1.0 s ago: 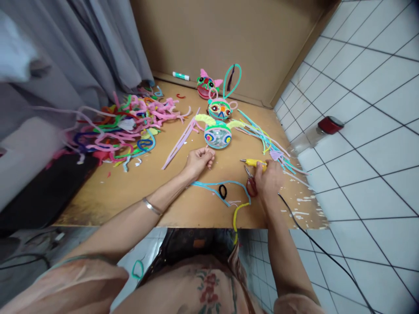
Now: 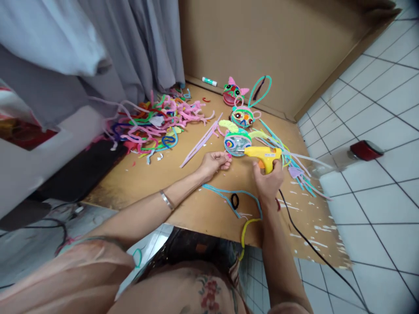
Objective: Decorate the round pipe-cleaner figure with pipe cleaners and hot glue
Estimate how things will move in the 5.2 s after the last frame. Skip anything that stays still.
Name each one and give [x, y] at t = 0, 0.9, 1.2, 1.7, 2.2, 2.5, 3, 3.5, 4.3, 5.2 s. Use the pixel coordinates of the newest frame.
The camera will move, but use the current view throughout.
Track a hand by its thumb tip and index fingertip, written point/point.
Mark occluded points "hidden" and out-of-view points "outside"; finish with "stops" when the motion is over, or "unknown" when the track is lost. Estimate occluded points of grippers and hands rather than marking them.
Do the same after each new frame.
yellow hot glue gun: [264, 155] [256, 161] [256, 161] [256, 161] [261, 161] [276, 161] [272, 171] [277, 177] stops
small pink pipe-cleaner piece: [230, 156] [231, 157] [230, 156] [230, 156] [230, 155] [230, 156] [233, 160] [239, 167] [237, 169] [251, 158]
left hand: [234, 156]/[230, 158] [233, 157]/[232, 158] [233, 158]/[232, 159] [232, 157]/[231, 159] [232, 157]/[231, 158] [232, 157]/[230, 159] [238, 160]/[234, 164] [241, 169]/[237, 172] [241, 171]/[237, 173] [234, 163]/[235, 161]
right hand: [258, 162]/[269, 160] [253, 168]/[260, 168] [254, 168]/[260, 167] [254, 168]/[259, 169] [256, 168]/[263, 171] [269, 168]/[276, 171] [272, 174]/[279, 171] [244, 170]/[244, 170] [240, 170]/[239, 171] [251, 157]/[250, 160]

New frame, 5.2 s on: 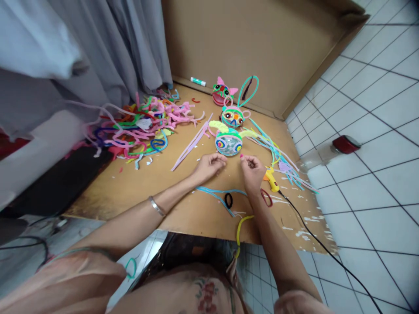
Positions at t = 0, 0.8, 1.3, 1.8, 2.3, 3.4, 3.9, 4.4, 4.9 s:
left hand: [226, 163]/[227, 162] [227, 150]/[239, 137] [226, 150]/[239, 139] [225, 149]/[237, 139] [224, 149]/[236, 139] [224, 148]/[236, 139] [199, 144]/[200, 138] [208, 153]/[210, 152] [215, 152]/[212, 154]
right hand: [242, 157]/[241, 160] [241, 152]/[239, 155] [240, 151]/[237, 154] [242, 155]/[239, 152] [242, 155]/[237, 151] [244, 152]/[242, 152] [251, 155]/[248, 152] [239, 162]/[238, 158] [236, 161]/[234, 158]

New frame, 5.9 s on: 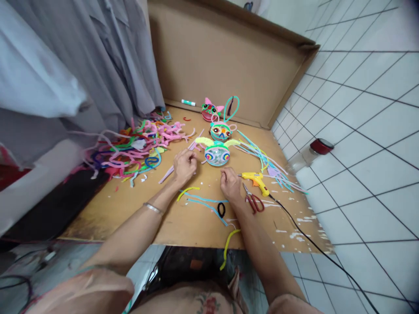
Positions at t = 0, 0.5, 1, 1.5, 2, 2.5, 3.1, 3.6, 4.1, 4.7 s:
long light blue pipe cleaner: hidden hidden hidden hidden hidden hidden hidden [268, 158] [287, 134] [223, 153]
left hand: [193, 159]/[198, 159] [218, 183]/[221, 187] [214, 181]/[218, 184] [212, 181]/[218, 183] [213, 182]/[218, 184] [212, 183]/[218, 185] [213, 183]/[218, 185] [213, 183]/[218, 185] [214, 178]/[221, 174] [207, 159]/[209, 158]
right hand: [224, 174]/[219, 173] [221, 178]/[217, 182] [220, 177]/[216, 180] [232, 170]/[225, 168] [275, 164]/[273, 161] [276, 167]/[277, 168] [279, 172]/[277, 171] [276, 171]/[275, 169] [300, 159]/[294, 155] [233, 156]/[231, 156]

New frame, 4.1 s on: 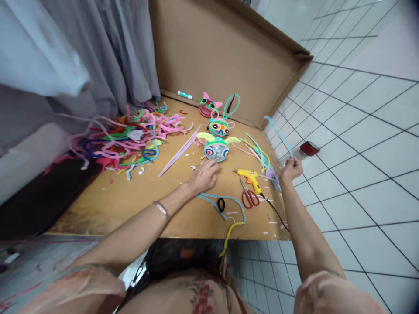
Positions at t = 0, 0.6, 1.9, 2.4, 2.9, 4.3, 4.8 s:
long light blue pipe cleaner: [282, 136] [226, 150] [217, 144] [218, 143] [212, 142] [204, 149] [199, 130]
short light blue pipe cleaner: [211, 202] [211, 202] [211, 202] [211, 202] [211, 202] [211, 202] [203, 199]
left hand: [214, 174]/[221, 170] [210, 154]/[211, 154] [200, 150]/[202, 150] [200, 151]/[201, 152] [201, 149]/[202, 151] [207, 151]/[204, 149] [189, 139]/[192, 134]
right hand: [292, 159]/[287, 155] [236, 153]/[233, 153] [233, 153]/[231, 155] [233, 154]/[230, 155] [221, 158]/[220, 160] [221, 155]/[218, 156] [206, 203]/[208, 203]

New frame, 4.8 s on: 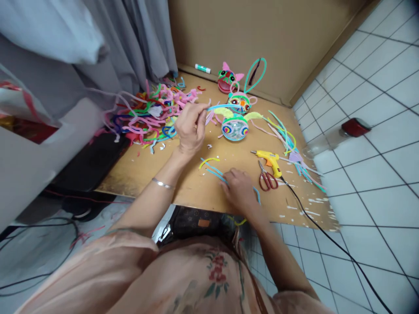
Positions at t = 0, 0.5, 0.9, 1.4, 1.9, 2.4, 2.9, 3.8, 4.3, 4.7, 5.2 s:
long light blue pipe cleaner: [217, 107] [305, 101] [287, 147] stops
short light blue pipe cleaner: [219, 177] [236, 167] [253, 157] [230, 147] [234, 135] [239, 113] [238, 120] [229, 112] [237, 120] stops
left hand: [206, 111]/[209, 107] [357, 145]/[377, 144] [245, 133]/[246, 133] [227, 132]/[221, 144] [216, 131]/[216, 129] [226, 114]/[228, 115] [228, 120]/[228, 122] [214, 112]/[213, 116] [223, 120]/[223, 123] [222, 121]/[223, 124] [222, 123]/[223, 126]
right hand: [222, 182]/[224, 181] [220, 176]/[215, 173] [256, 153]/[255, 156] [238, 156]/[239, 158] [254, 147]/[250, 151] [256, 122]/[252, 122] [256, 124]/[250, 124] [246, 123]/[238, 120] [255, 124]/[250, 124] [253, 126]/[249, 126] [252, 127]/[249, 126]

